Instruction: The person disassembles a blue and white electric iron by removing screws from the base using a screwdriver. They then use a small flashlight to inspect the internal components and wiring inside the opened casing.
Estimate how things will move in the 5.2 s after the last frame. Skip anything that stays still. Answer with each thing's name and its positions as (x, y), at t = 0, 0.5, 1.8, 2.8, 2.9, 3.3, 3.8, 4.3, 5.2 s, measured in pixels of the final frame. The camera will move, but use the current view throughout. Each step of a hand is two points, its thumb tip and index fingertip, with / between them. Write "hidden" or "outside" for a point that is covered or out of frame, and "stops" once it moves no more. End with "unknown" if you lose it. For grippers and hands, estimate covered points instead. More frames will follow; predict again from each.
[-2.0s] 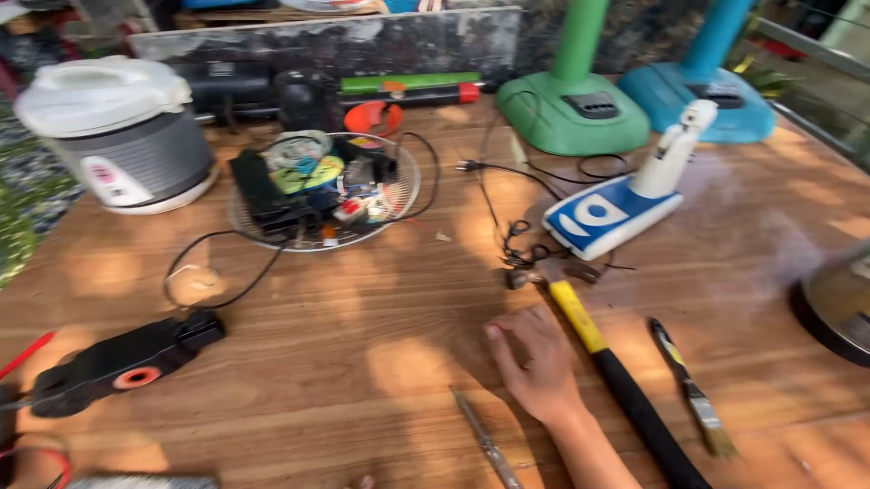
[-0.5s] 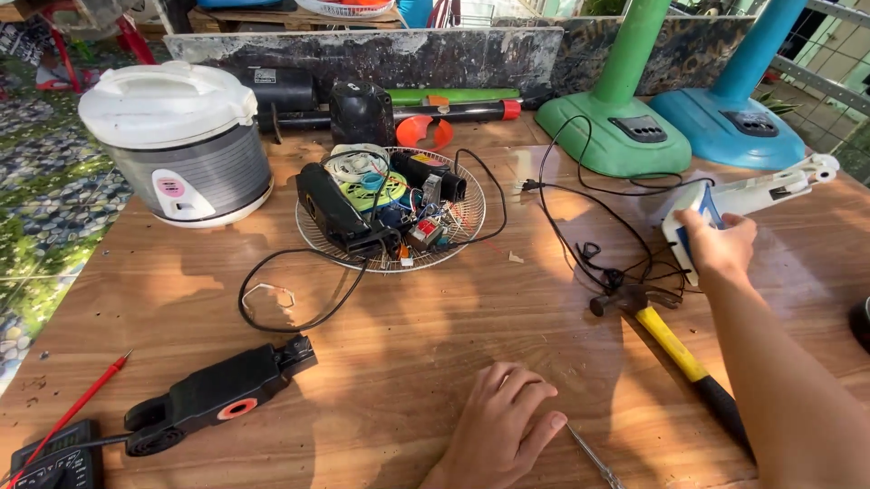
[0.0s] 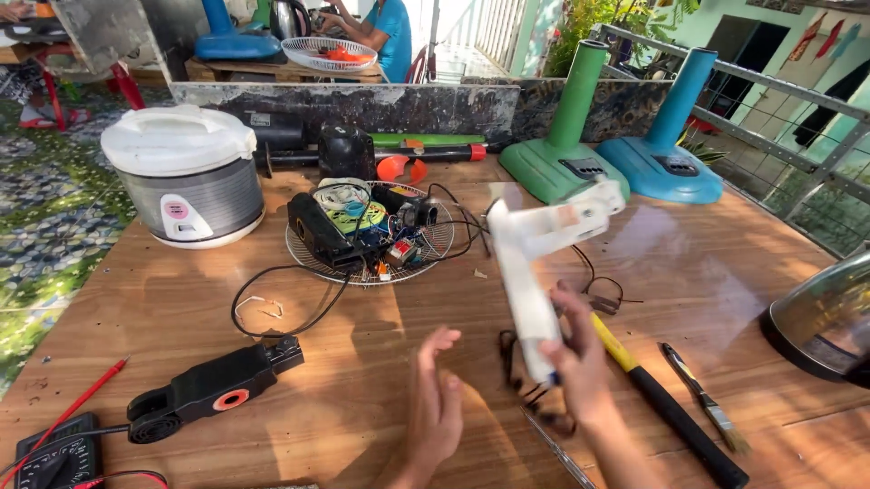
blue and white appliance base: (527, 278) (494, 360) (524, 372) (504, 356) (503, 359) (499, 358) (501, 362) (510, 356) (499, 340)
yellow and black claw hammer: (636, 374) (636, 374) (616, 355) (628, 307) (627, 314) (633, 316) (671, 391) (665, 381) (620, 298)
left hand: (450, 375)/(450, 334) (471, 376)/(446, 327) (575, 459)/(504, 368) (529, 439)/(513, 369) (529, 440)/(514, 370) (528, 439)/(515, 372) (528, 441)/(516, 370) (527, 438)/(514, 370) (522, 437)/(512, 369)
right hand: (541, 345)/(554, 300) (520, 418)/(532, 377) (612, 404)/(614, 402) (624, 365)/(644, 365) (625, 368)/(648, 371) (629, 368)/(660, 377) (652, 413)/(636, 411) (641, 386)/(665, 412) (610, 306)/(609, 313)

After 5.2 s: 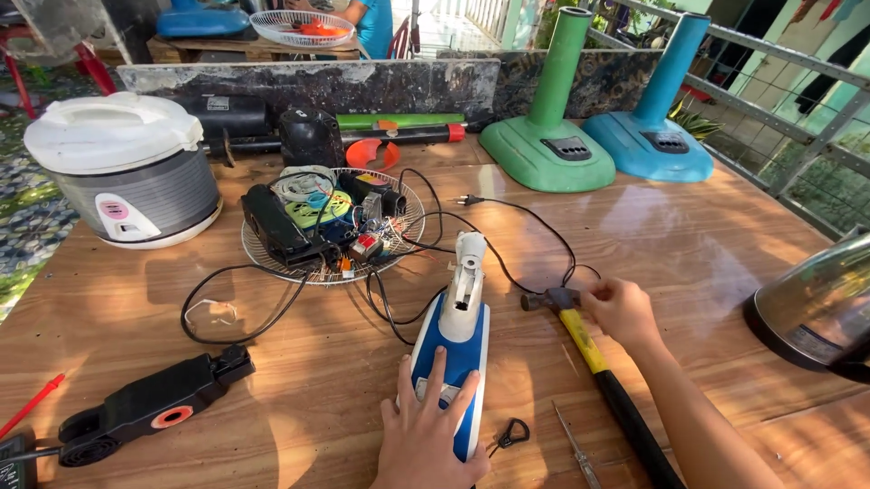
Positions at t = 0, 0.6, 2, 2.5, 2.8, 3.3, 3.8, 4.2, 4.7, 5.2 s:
blue and white appliance base: (453, 353) (452, 354) (452, 354) (453, 353) (453, 351) (454, 350) (487, 370) (487, 374) (494, 358) (479, 375)
black power cord with plug: (560, 242) (560, 242) (559, 235) (563, 236) (542, 220) (567, 240) stops
left hand: (486, 449)/(478, 373) (484, 449)/(477, 373) (483, 451)/(477, 374) (483, 450)/(477, 372) (484, 449)/(478, 371) (486, 442)/(478, 371) (462, 413)/(468, 364) (433, 405)/(439, 375) outside/(536, 446) outside
right hand: (586, 298)/(586, 306) (545, 334)/(568, 295) (558, 278)/(548, 277) (553, 279)/(548, 278) (530, 223)/(534, 230) (511, 407)/(508, 394) (478, 452)/(516, 374) (512, 398)/(535, 358) (533, 366)/(534, 349) (505, 402)/(511, 373)

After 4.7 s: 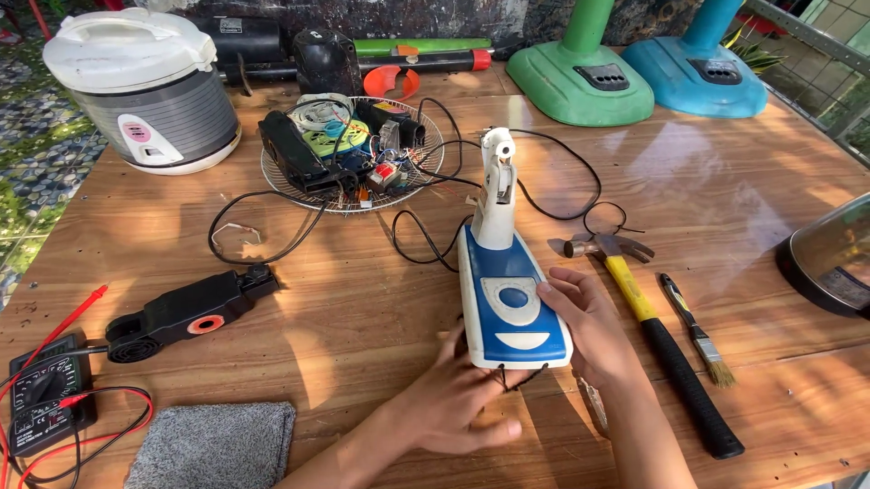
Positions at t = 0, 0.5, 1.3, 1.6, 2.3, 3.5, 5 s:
blue and white appliance base: (506, 278) (489, 292) (487, 289) (487, 289) (486, 293) (473, 299) (469, 332)
black power cord with plug: (594, 177) (594, 177) (594, 177) (594, 177) (594, 177) (594, 177) (554, 200)
left hand: (523, 427)/(539, 357) outside outside (442, 438)/(391, 462) outside/(507, 475) (490, 424)/(438, 311) (450, 284)/(449, 272)
right hand: (543, 286)/(547, 273) (513, 317)/(521, 295) (521, 323)/(518, 291) (519, 324)/(516, 292) (506, 326)/(515, 294) (444, 334)/(487, 285) (508, 323)/(482, 317)

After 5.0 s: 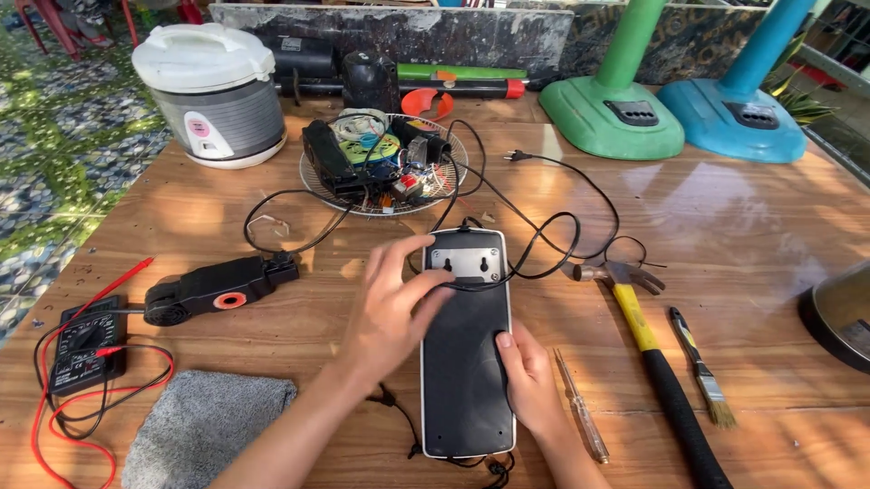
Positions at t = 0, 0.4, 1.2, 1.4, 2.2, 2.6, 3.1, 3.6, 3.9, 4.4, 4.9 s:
blue and white appliance base: (466, 340) (464, 337) (465, 343) (468, 338) (456, 309) (458, 308) (457, 308) (458, 305) (458, 304) (458, 298) (455, 289)
clear-handled tester screwdriver: (580, 407) (580, 407) (579, 399) (615, 353) (528, 259) (534, 259) (528, 262) (516, 263) (526, 262) (569, 224) (525, 285)
black power cord with plug: (564, 224) (523, 190) (534, 193) stops
left hand: (449, 287)/(448, 276) (441, 117)/(431, 107) (425, 282)/(416, 231) (439, 286)/(425, 219) (447, 292)/(437, 229) stops
right hand: (504, 334)/(481, 327) (496, 335)/(479, 341) (583, 419)/(605, 427) (622, 384)/(627, 365) (528, 249)/(539, 257) (537, 250)/(547, 253) (507, 268)/(529, 254) (518, 272)/(509, 255) (523, 267)/(520, 268) (567, 241)/(567, 232) (514, 295)/(515, 286)

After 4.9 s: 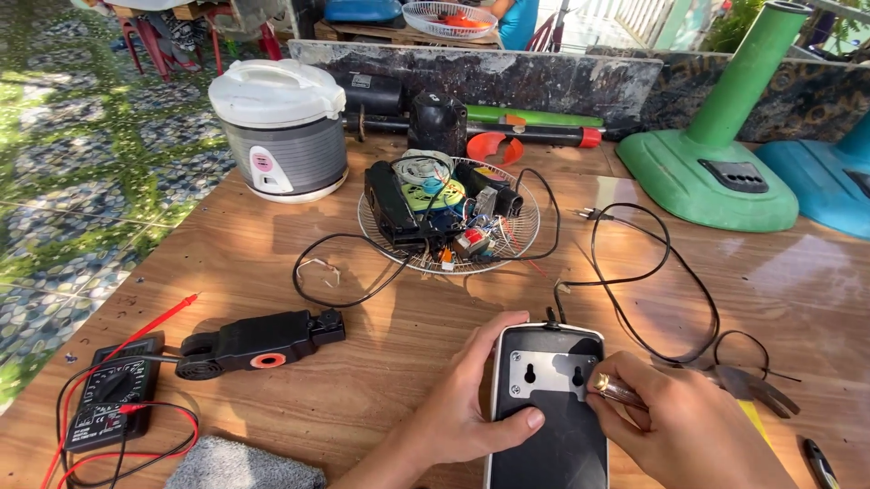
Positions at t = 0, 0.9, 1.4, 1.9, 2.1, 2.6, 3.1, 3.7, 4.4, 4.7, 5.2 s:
blue and white appliance base: (546, 410) (555, 406) (557, 402) (554, 394) (553, 403) (551, 464) (551, 488) outside outside stops
clear-handled tester screwdriver: (623, 394) (615, 387) (618, 383) (620, 382) (624, 385) (671, 417) (663, 408) (687, 417) (683, 419) (676, 418) (659, 406)
left hand: (538, 411)/(527, 315) (543, 420)/(533, 320) (542, 423)/(537, 319) (538, 422)/(535, 319) (538, 426)/(536, 318) (543, 425)/(540, 324) (550, 433)/(538, 316) (549, 432)/(539, 316) (552, 433)/(540, 315) (554, 433)/(541, 316) (549, 428)/(540, 326)
right hand: (605, 405)/(607, 393) (602, 395)/(610, 387) (604, 396)/(610, 388) (612, 397)/(605, 398) (606, 396)/(604, 398) (619, 403)/(635, 399) (607, 414)/(627, 410) (628, 426)/(637, 416) (617, 426)/(630, 421) (610, 418)/(627, 415) (616, 405)/(621, 403)

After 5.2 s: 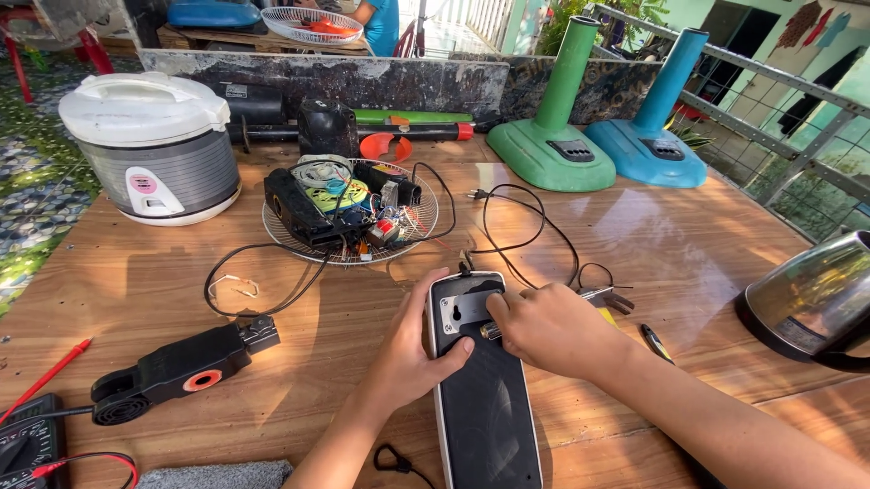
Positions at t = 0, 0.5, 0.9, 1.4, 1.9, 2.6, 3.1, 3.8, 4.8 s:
clear-handled tester screwdriver: (541, 312) (541, 310) (540, 313) (540, 311) (541, 308) (562, 319) (545, 318) (542, 321) (532, 322)

